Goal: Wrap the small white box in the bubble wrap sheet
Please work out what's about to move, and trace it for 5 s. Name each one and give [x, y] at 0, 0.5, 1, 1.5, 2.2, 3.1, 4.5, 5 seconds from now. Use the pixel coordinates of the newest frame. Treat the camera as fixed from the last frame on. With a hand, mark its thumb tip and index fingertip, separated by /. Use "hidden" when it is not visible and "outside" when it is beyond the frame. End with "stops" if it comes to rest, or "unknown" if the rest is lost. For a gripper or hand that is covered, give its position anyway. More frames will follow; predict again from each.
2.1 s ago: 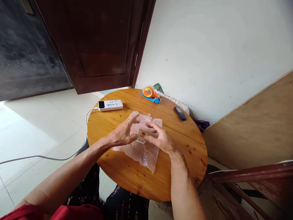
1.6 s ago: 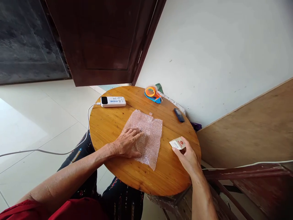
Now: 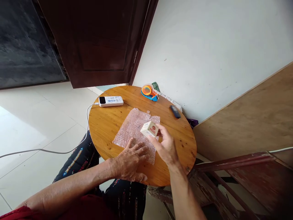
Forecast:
small white box: [150, 130] [143, 133] [143, 132] [145, 132] [142, 138] [140, 134] [145, 140] hidden
pink bubble wrap sheet: [137, 133] [139, 130] [143, 126] [146, 124] [145, 129] [142, 126] [152, 136] [150, 133]
left hand: [149, 181]/[152, 158] [130, 151]/[134, 149] [137, 139]/[137, 141] [140, 131]/[141, 131] [139, 134]/[139, 134] [126, 130]/[123, 132] [140, 138]/[139, 139] [143, 139]/[145, 139]
right hand: [150, 135]/[153, 125] [144, 138]/[146, 125] [150, 147]/[152, 128] [150, 132]/[150, 134] [153, 138]/[150, 135] [138, 140]/[137, 137] unknown

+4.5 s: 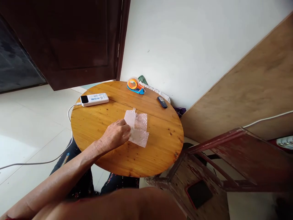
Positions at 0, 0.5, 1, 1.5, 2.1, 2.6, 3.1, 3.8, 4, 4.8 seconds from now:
pink bubble wrap sheet: [137, 128] [136, 126] [137, 126] [137, 125] [134, 121] [131, 121] [132, 124] [132, 121] [134, 120] [132, 123]
left hand: [127, 132]/[127, 133] [130, 133]/[133, 133] [130, 133]/[132, 132] [132, 134]/[133, 131] [133, 133]/[132, 132] [129, 134]/[132, 119] [129, 132]/[132, 120] [129, 134]/[135, 126] [129, 134]/[136, 125] [128, 132]/[128, 121]

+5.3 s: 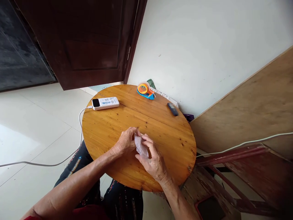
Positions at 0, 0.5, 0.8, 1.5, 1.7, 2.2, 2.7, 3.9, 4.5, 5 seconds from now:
pink bubble wrap sheet: [141, 146] [144, 139] [143, 136] [143, 136] [141, 135] [142, 136] stops
left hand: [140, 140]/[139, 137] [142, 141]/[137, 141] [146, 140]/[144, 132] [143, 132]/[140, 120] [143, 131]/[141, 121] [145, 134]/[143, 121] [144, 135]/[141, 122] [136, 125]/[135, 117] [140, 133]/[140, 121] [141, 134]/[139, 121]
right hand: [140, 152]/[141, 143] [145, 136]/[143, 135] [144, 129]/[143, 130] [147, 127]/[143, 132] [146, 130]/[141, 130] [145, 133]/[142, 130] [149, 137]/[144, 137] [153, 134]/[152, 129] [152, 131]/[150, 133] [152, 131]/[149, 131]

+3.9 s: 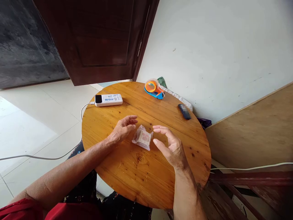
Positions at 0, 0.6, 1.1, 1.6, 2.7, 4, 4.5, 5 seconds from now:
small white box: [143, 138] [144, 138] [145, 141] hidden [137, 145] [137, 145] [137, 145] [179, 143]
pink bubble wrap sheet: [143, 138] [143, 138] [145, 139] [149, 141] [145, 136] [144, 135] [139, 144] [139, 144]
left hand: [137, 125]/[137, 117] [141, 135]/[143, 122] [142, 136]/[142, 121] [148, 143]/[151, 126] [141, 124]/[138, 118] [136, 128]/[138, 122] [133, 150]/[139, 132] [140, 163]/[141, 132]
right hand: [156, 138]/[155, 132] [154, 134]/[152, 137] [155, 134]/[151, 134] [173, 126]/[169, 128] [162, 128]/[161, 132] [163, 130]/[156, 132] [149, 148]/[149, 151] [177, 146]/[183, 136]

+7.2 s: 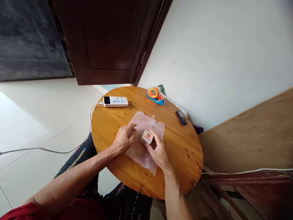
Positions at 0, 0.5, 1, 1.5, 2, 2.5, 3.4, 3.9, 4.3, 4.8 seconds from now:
small white box: [147, 137] [146, 137] [148, 138] [148, 140] [147, 146] hidden hidden hidden hidden hidden
pink bubble wrap sheet: [143, 142] [143, 142] [151, 133] [152, 131] [149, 136] [146, 131] [141, 131] [147, 130] [149, 133] [156, 141]
left hand: [131, 135]/[137, 126] [130, 158]/[140, 150] [142, 137]/[143, 139] [143, 135]/[144, 135] [142, 140]/[142, 139] [141, 138]/[144, 136] [129, 135]/[125, 126] [139, 137]/[138, 136] [143, 141]/[147, 140] [147, 145]/[147, 147]
right hand: [147, 143]/[149, 129] [147, 143]/[147, 130] [167, 136]/[156, 128] [153, 137]/[153, 139] [153, 138]/[153, 140] [147, 148]/[145, 144] [146, 147]/[142, 138] [147, 145]/[142, 143] [144, 146]/[147, 141] [158, 149]/[160, 149]

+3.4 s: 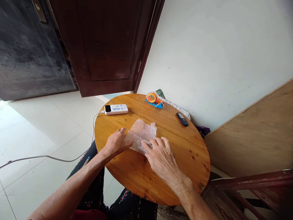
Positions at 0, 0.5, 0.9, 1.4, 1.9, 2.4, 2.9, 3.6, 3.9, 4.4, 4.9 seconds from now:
pink bubble wrap sheet: [141, 135] [145, 134] [148, 136] [155, 144] [156, 144] [154, 143] [152, 141] [154, 142] [151, 139] [148, 137] [148, 140]
left hand: [130, 140]/[126, 132] [140, 141]/[138, 140] [143, 145]/[147, 144] [148, 149]/[148, 151] [147, 150]/[152, 151] [147, 151]/[153, 149] [148, 151]/[153, 149] [147, 151]/[152, 151] [147, 152]/[152, 151] [146, 151]/[151, 138] [146, 151]/[148, 140]
right hand: [147, 152]/[143, 143] [148, 150]/[144, 148] [146, 151]/[147, 145] [160, 152]/[161, 153] [163, 152]/[164, 158] [159, 151]/[163, 156] [154, 153]/[151, 143] [155, 148]/[158, 144] [154, 143]/[158, 137] [151, 154]/[150, 136] [160, 148]/[159, 135]

